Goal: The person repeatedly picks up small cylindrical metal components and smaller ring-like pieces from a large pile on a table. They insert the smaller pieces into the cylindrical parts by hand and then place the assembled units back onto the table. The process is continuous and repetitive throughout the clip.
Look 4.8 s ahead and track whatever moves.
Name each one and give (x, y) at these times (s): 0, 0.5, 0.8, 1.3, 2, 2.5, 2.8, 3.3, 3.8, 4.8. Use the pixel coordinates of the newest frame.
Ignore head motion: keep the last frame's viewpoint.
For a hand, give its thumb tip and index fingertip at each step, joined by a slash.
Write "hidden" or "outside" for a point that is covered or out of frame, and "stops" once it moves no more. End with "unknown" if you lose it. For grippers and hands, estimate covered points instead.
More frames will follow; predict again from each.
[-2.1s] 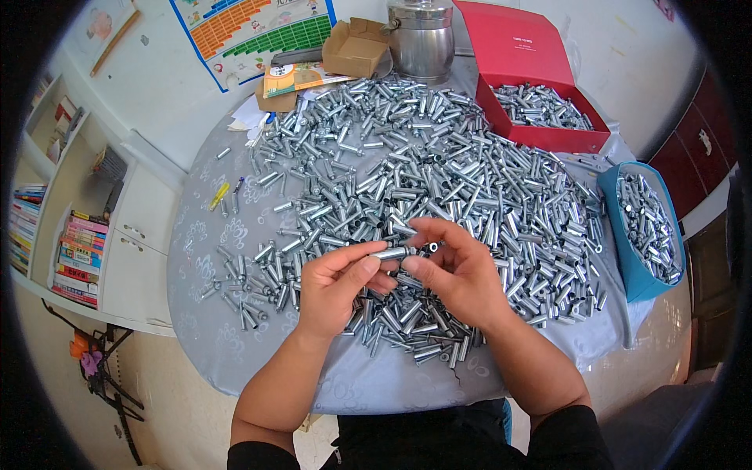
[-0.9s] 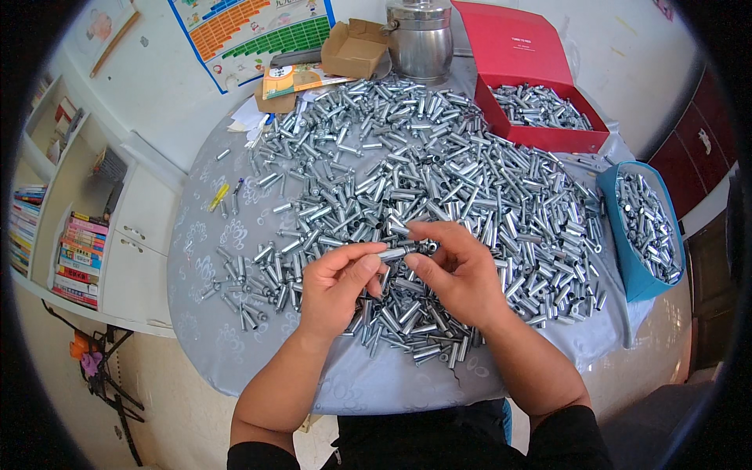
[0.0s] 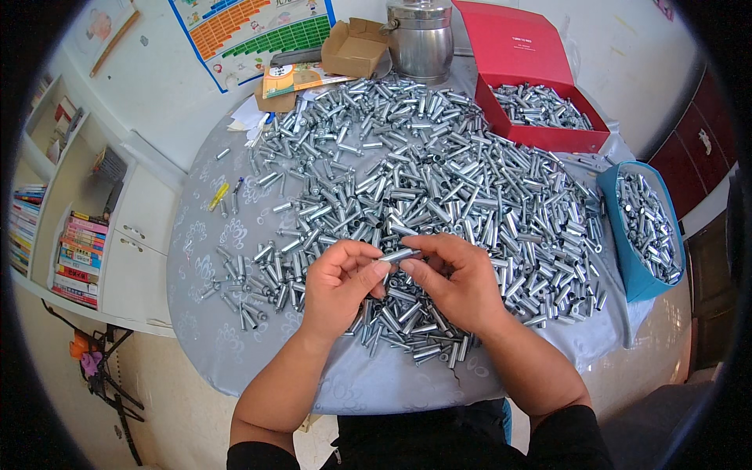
silver sleeve anchor bolt: hidden hidden hidden hidden hidden (341, 262) (342, 261) (390, 264) (386, 255) (390, 254)
left hand: (380, 265)/(380, 255) (376, 261)/(376, 253) (335, 239)/(338, 225) (331, 243)/(335, 232) (317, 254)/(327, 243) (327, 270)/(329, 248) (330, 263)/(332, 249) (382, 274)/(384, 253) (373, 266)/(375, 245) (377, 266)/(381, 247)
right hand: (411, 266)/(410, 246) (427, 243)/(428, 232) (438, 233)/(436, 235) (478, 219)/(478, 195) (453, 226)/(447, 218) (438, 238)/(433, 229) (437, 238)/(432, 229) (412, 260)/(411, 260) (412, 257)/(410, 243) (411, 262)/(411, 245)

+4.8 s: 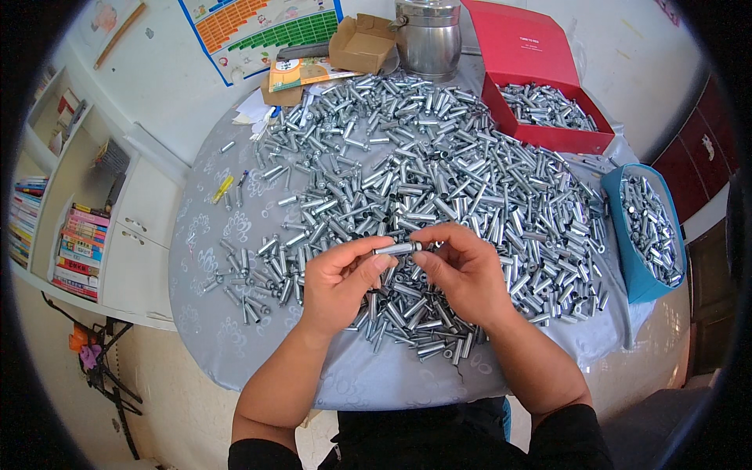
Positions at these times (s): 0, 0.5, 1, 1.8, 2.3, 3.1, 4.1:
left hand: (383, 261)/(387, 241) (383, 261)/(387, 241) (374, 251)/(383, 255) (371, 248)/(379, 264) (377, 252)/(383, 247) (384, 261)/(389, 249) (332, 269)/(345, 252)
right hand: (417, 257)/(417, 240) (418, 256)/(419, 242) (420, 262)/(420, 246) (417, 267)/(415, 239) (422, 260)/(422, 245) (419, 259)/(418, 246) (491, 210)/(492, 192)

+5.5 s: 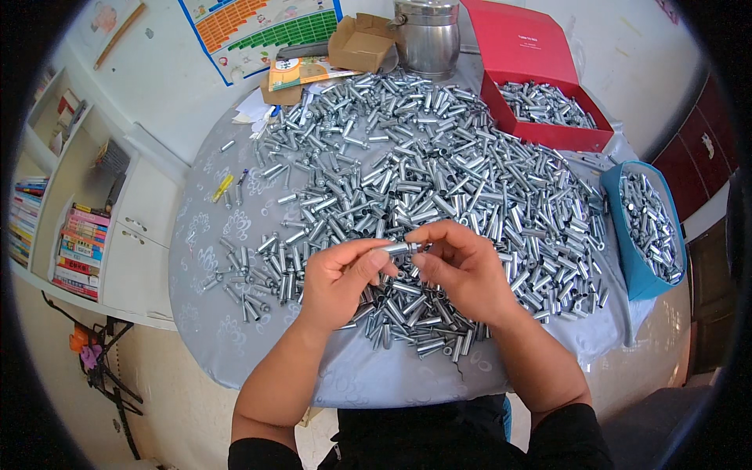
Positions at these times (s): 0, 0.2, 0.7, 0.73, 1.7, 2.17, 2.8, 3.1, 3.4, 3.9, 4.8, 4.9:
right hand: (418, 249)/(412, 245) (415, 257)/(412, 245) (413, 253)/(413, 242) (413, 252)/(413, 240) (413, 256)/(411, 242) (409, 262)/(410, 238) (410, 262)/(409, 240) (413, 262)/(410, 239) (413, 262)/(412, 240) (418, 262)/(419, 238) (415, 260)/(413, 240) (420, 253)/(420, 235)

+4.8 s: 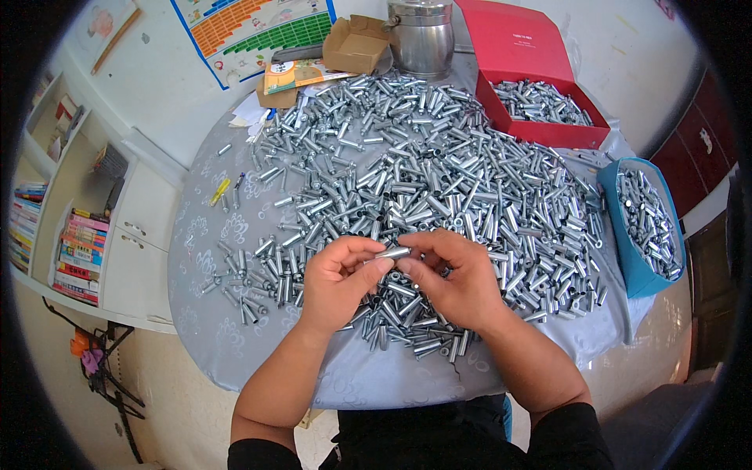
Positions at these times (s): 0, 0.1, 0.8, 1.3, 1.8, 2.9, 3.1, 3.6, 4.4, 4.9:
silver sleeve anchor bolt: hidden hidden hidden hidden hidden (359, 254) (372, 245) (391, 258) (391, 249) (390, 246)
left hand: (381, 257)/(382, 248) (373, 253)/(375, 246) (358, 256)/(359, 251) (356, 320)/(358, 307) (342, 304)/(350, 280) (367, 265)/(366, 248) (374, 261)/(378, 238) (384, 267)/(388, 249) (376, 258)/(382, 244) (374, 256)/(380, 242)
right hand: (411, 261)/(410, 241) (417, 254)/(417, 236) (432, 232)/(430, 231) (496, 202)/(501, 192) (483, 206)/(487, 194) (437, 230)/(433, 227) (422, 245)/(421, 242) (407, 260)/(410, 253) (413, 252)/(412, 237) (414, 251)/(412, 236)

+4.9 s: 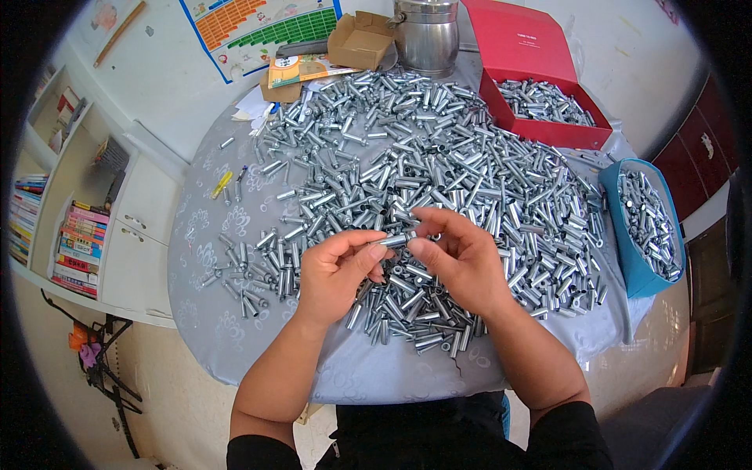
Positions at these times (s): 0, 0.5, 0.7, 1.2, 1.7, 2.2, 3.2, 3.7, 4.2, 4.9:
silver sleeve anchor bolt: hidden hidden hidden hidden hidden hidden hidden hidden (360, 226) (394, 248)
left hand: (377, 249)/(384, 235) (378, 249)/(384, 236) (378, 248)/(385, 235) (376, 247)/(382, 234) (367, 241)/(374, 228) (375, 246)/(380, 238) (327, 227)/(331, 207) (342, 239)/(342, 219) (362, 240)/(355, 233) (384, 258)/(387, 243)
right hand: (417, 245)/(416, 230) (416, 244)/(415, 232) (417, 246)/(415, 232) (418, 245)/(416, 232) (421, 241)/(421, 223) (419, 249)/(417, 228) (493, 197)/(491, 194) (466, 209)/(460, 196) (444, 220)/(437, 218) (414, 247)/(411, 248)

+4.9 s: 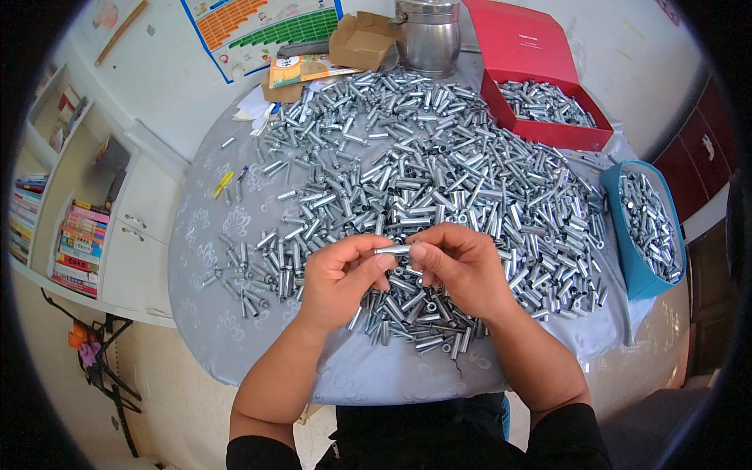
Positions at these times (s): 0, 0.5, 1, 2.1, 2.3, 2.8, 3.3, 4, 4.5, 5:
left hand: (384, 259)/(387, 245) (380, 256)/(386, 247) (370, 245)/(377, 262) (370, 251)/(379, 240) (372, 249)/(380, 236) (377, 250)/(381, 234) (380, 260)/(383, 240) (376, 248)/(382, 248) (374, 245)/(381, 237) (379, 250)/(386, 238)
right hand: (414, 248)/(411, 249) (414, 249)/(410, 254) (406, 261)/(407, 254) (418, 246)/(412, 233) (418, 246)/(412, 234) (418, 247)/(411, 233) (420, 245)/(414, 234) (415, 250)/(410, 232) (421, 244)/(423, 215) (414, 254)/(414, 234)

